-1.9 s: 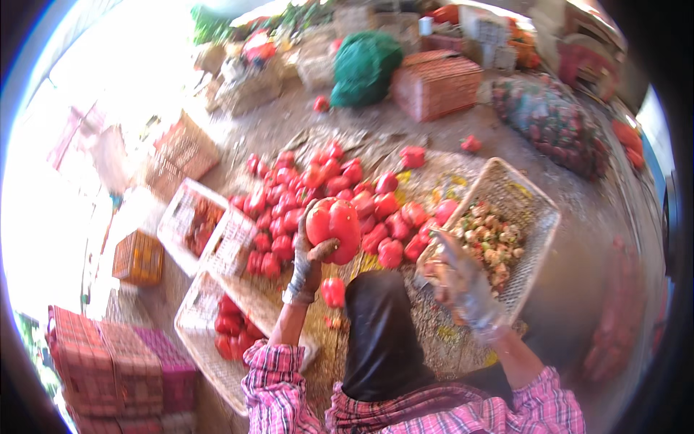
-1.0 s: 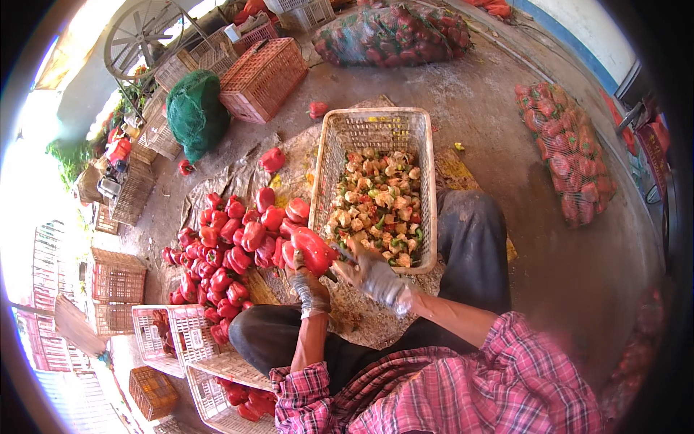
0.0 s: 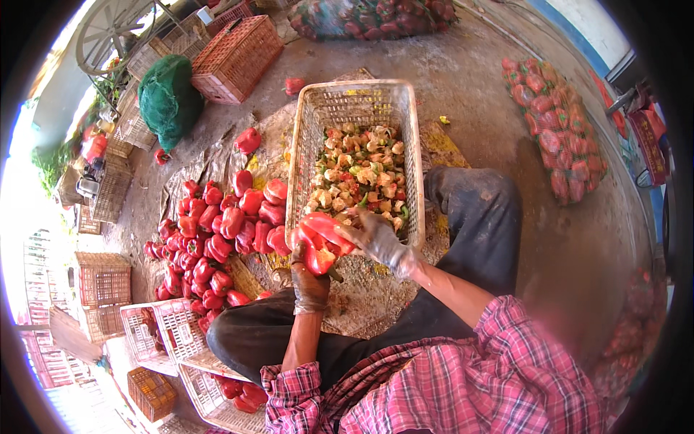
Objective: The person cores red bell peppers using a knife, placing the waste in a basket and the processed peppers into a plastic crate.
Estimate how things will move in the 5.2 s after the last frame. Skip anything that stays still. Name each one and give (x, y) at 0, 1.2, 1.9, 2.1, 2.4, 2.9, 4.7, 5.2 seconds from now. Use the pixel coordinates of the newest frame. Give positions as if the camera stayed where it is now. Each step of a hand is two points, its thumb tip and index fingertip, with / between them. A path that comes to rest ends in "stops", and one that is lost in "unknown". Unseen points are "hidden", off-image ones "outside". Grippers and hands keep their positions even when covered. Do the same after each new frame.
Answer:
curved knife with wooden handle: (363, 217) (398, 234) (350, 248) (334, 253) (308, 261) (287, 260) (357, 256) (382, 224)
red bell pepper: (323, 241) (166, 328) hidden hidden hidden hidden hidden hidden
red bell pepper: (265, 295) (265, 295) (269, 300) (271, 300) (223, 295) (210, 265) (332, 273) (169, 334)
left hand: (306, 246)/(315, 235) (163, 339)/(157, 332) (283, 296)/(261, 306) (278, 294)/(263, 307) (233, 291)/(212, 291) (232, 267)/(188, 248) (343, 272)/(323, 243) (171, 350)/(160, 342)
right hand: (350, 227)/(338, 213) (376, 218)/(378, 220) (394, 219)/(399, 221) (396, 220)/(402, 220) (294, 256)/(293, 238) (276, 269)/(261, 252) (335, 231)/(334, 244) (353, 206)/(368, 202)

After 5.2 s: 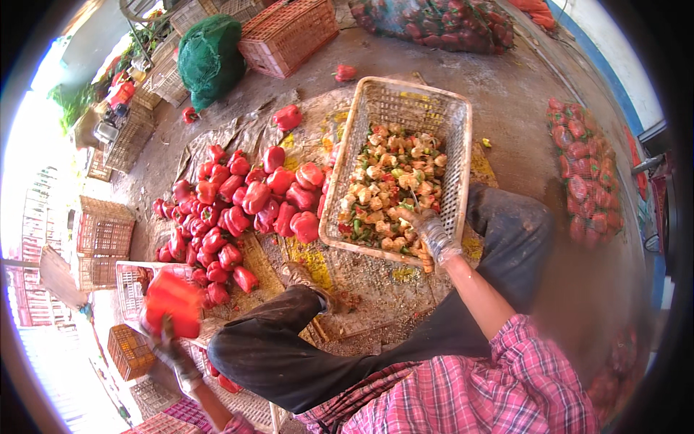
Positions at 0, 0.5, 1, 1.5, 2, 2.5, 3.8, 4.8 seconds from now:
curved knife with wooden handle: (422, 233) (413, 247) (417, 248) (332, 243) (361, 254) (382, 262) (390, 258) (429, 249)
red bell pepper: (306, 226) (306, 226) (312, 234) (304, 237) (322, 264) (348, 273) (323, 268) hidden
left hand: (173, 322)/(162, 311) (293, 241)/(281, 234) (315, 232)/(302, 231) (314, 249)/(292, 233) (320, 264)/(324, 260) (336, 279)/(346, 271) (298, 271)/(317, 282) (259, 271)/(260, 280)
right hand: (400, 210)/(410, 208) (435, 235)/(417, 225) (401, 242)/(400, 239) (335, 253)/(336, 222) (352, 263)/(356, 247) (361, 272)/(357, 231) (380, 255)/(367, 237) (415, 229)/(416, 233)

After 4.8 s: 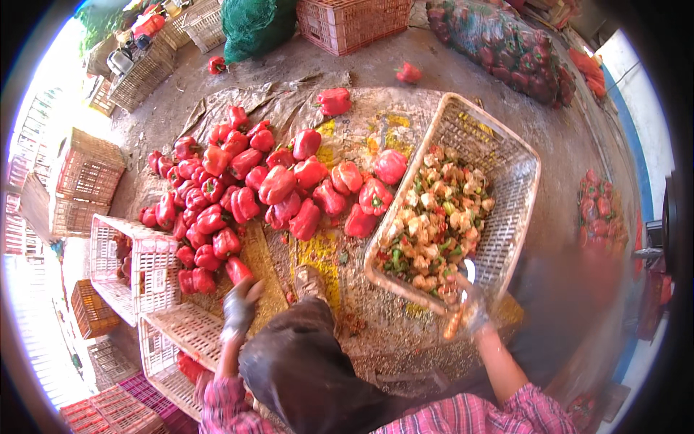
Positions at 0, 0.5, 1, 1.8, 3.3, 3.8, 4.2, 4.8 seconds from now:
curved knife with wooden handle: (461, 301) (459, 311) (460, 307) (463, 298) (464, 342) (474, 308) (456, 339) (459, 322)
red bell pepper: (375, 196) (376, 206) (344, 254) (339, 257) (447, 341) (447, 317) (458, 336) (428, 336)
red bell pepper: (360, 220) (360, 220) (336, 279) (346, 294) stops
left hand: (261, 283)/(260, 292) (366, 218)/(382, 192) (345, 265)/(340, 240) (347, 252)/(332, 240) (425, 319)/(417, 296) (422, 316)/(408, 277) (434, 346)/(443, 301) (420, 342)/(416, 305)
right hand: (454, 276)/(450, 278) (458, 288)/(446, 289) (457, 282)/(449, 280) (453, 272)/(449, 266) (440, 339)/(431, 306) (455, 294)/(450, 278) (457, 333)/(446, 325) (441, 329)/(443, 317)

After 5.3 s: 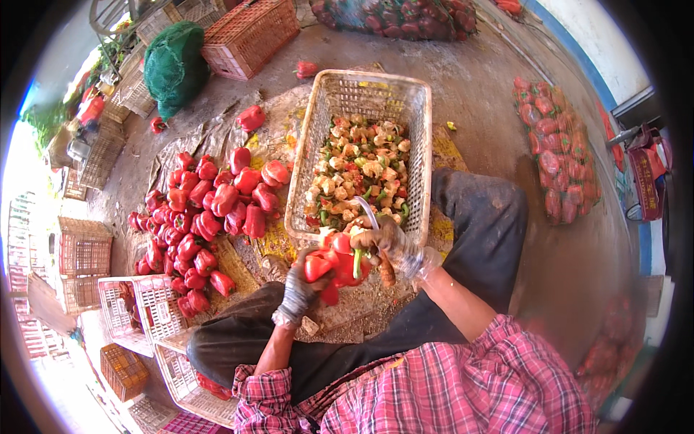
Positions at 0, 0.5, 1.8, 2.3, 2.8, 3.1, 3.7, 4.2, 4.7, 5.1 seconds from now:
curved knife with wooden handle: (378, 239) (346, 251) (329, 267) (376, 227) (381, 238) (367, 236) (324, 269) (358, 278) (371, 258) (373, 226)
red bell pepper: (334, 266) (157, 374) hidden hidden hidden hidden hidden hidden hidden hidden
red bell pepper: (306, 266) (306, 266) (306, 266) (306, 266) (312, 274) (309, 269) (296, 272) (298, 258) (345, 277) (331, 256)
left hand: (334, 276)/(324, 251) (182, 354)/(154, 345) (322, 287)/(309, 277) (172, 362)/(153, 353) (313, 274)/(295, 268) (309, 266)/(296, 267) (304, 278)/(272, 263) (287, 258)/(275, 254) (311, 272)/(327, 258) (338, 274)/(312, 245)
right hand: (357, 240)/(355, 242) (325, 268)/(325, 232) (312, 279)/(310, 273) (375, 191)/(364, 200) (373, 213)/(363, 217) (356, 231)/(351, 233) (327, 284)/(326, 258) (349, 281)/(346, 264) (355, 254)/(338, 250) (358, 239)/(353, 227)

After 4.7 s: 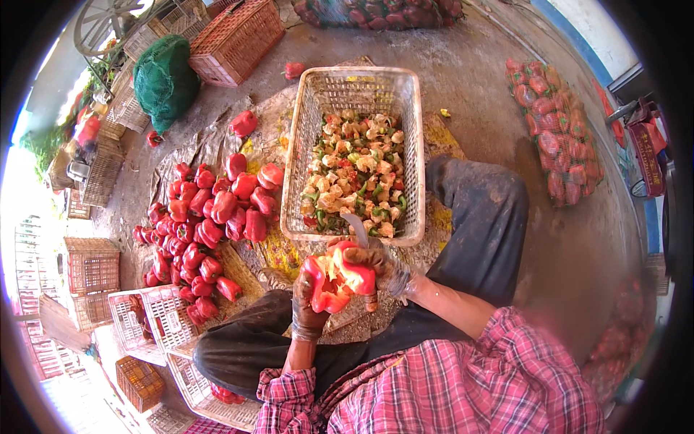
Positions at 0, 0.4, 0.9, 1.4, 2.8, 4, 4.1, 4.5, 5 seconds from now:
curved knife with wooden handle: (364, 255) (366, 222) (354, 261) (364, 246) (359, 241) (366, 234) (368, 234) (372, 237) (318, 245)
red bell pepper: (338, 277) (323, 256) (337, 276) (294, 273) hidden hidden hidden hidden hidden
red bell pepper: (255, 225) (255, 225) (255, 225) (255, 225) (253, 239) hidden hidden hidden hidden
red bell pepper: (223, 207) (223, 207) (223, 207) (223, 207) (223, 207) (223, 207) (223, 207) (229, 201) (263, 229)
left hand: (304, 274)/(322, 258) (333, 273)/(306, 246) (341, 282)/(321, 253) (276, 275)/(272, 263) (245, 238)/(252, 233) (200, 338)/(193, 338) (207, 281)/(200, 282) (245, 205)/(222, 194) (286, 246)/(256, 219)
right hand: (347, 252)/(331, 250) (351, 236)/(346, 225) (335, 256)/(330, 265) (365, 217)/(346, 228) (342, 236)/(338, 240) (349, 216)/(350, 218) (351, 216)/(353, 219) (357, 225)/(357, 227) (313, 253)/(307, 235)

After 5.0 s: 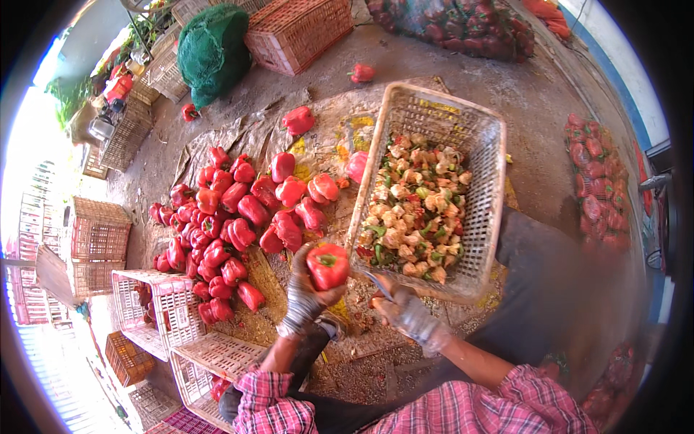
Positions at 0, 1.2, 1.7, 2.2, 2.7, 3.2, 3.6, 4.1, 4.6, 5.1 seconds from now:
curved knife with wooden handle: (385, 293) (396, 311) (409, 294) (415, 313) (402, 313) (418, 298) (400, 316) (394, 352) (448, 302) (453, 302)
red bell pepper: (327, 266) (383, 330) (378, 316) (391, 317) (380, 323) (256, 338) hidden hidden hidden hidden
left hand: (350, 288)/(315, 247) (387, 335)/(371, 307) (374, 318)/(353, 300) (398, 334)/(375, 311) (375, 323)/(358, 307) (243, 344)/(228, 335) (232, 394)/(211, 380) (340, 339)/(350, 345) (233, 409)/(228, 408) (289, 240)/(269, 223)
right hand: (379, 302)/(373, 278) (390, 331)/(394, 293) (399, 306)/(397, 285) (395, 310)/(393, 306) (393, 324)/(383, 307) (406, 310)/(404, 297) (392, 331)/(385, 315) (394, 354)/(381, 346) (431, 269)/(428, 258) (445, 273)/(447, 264)

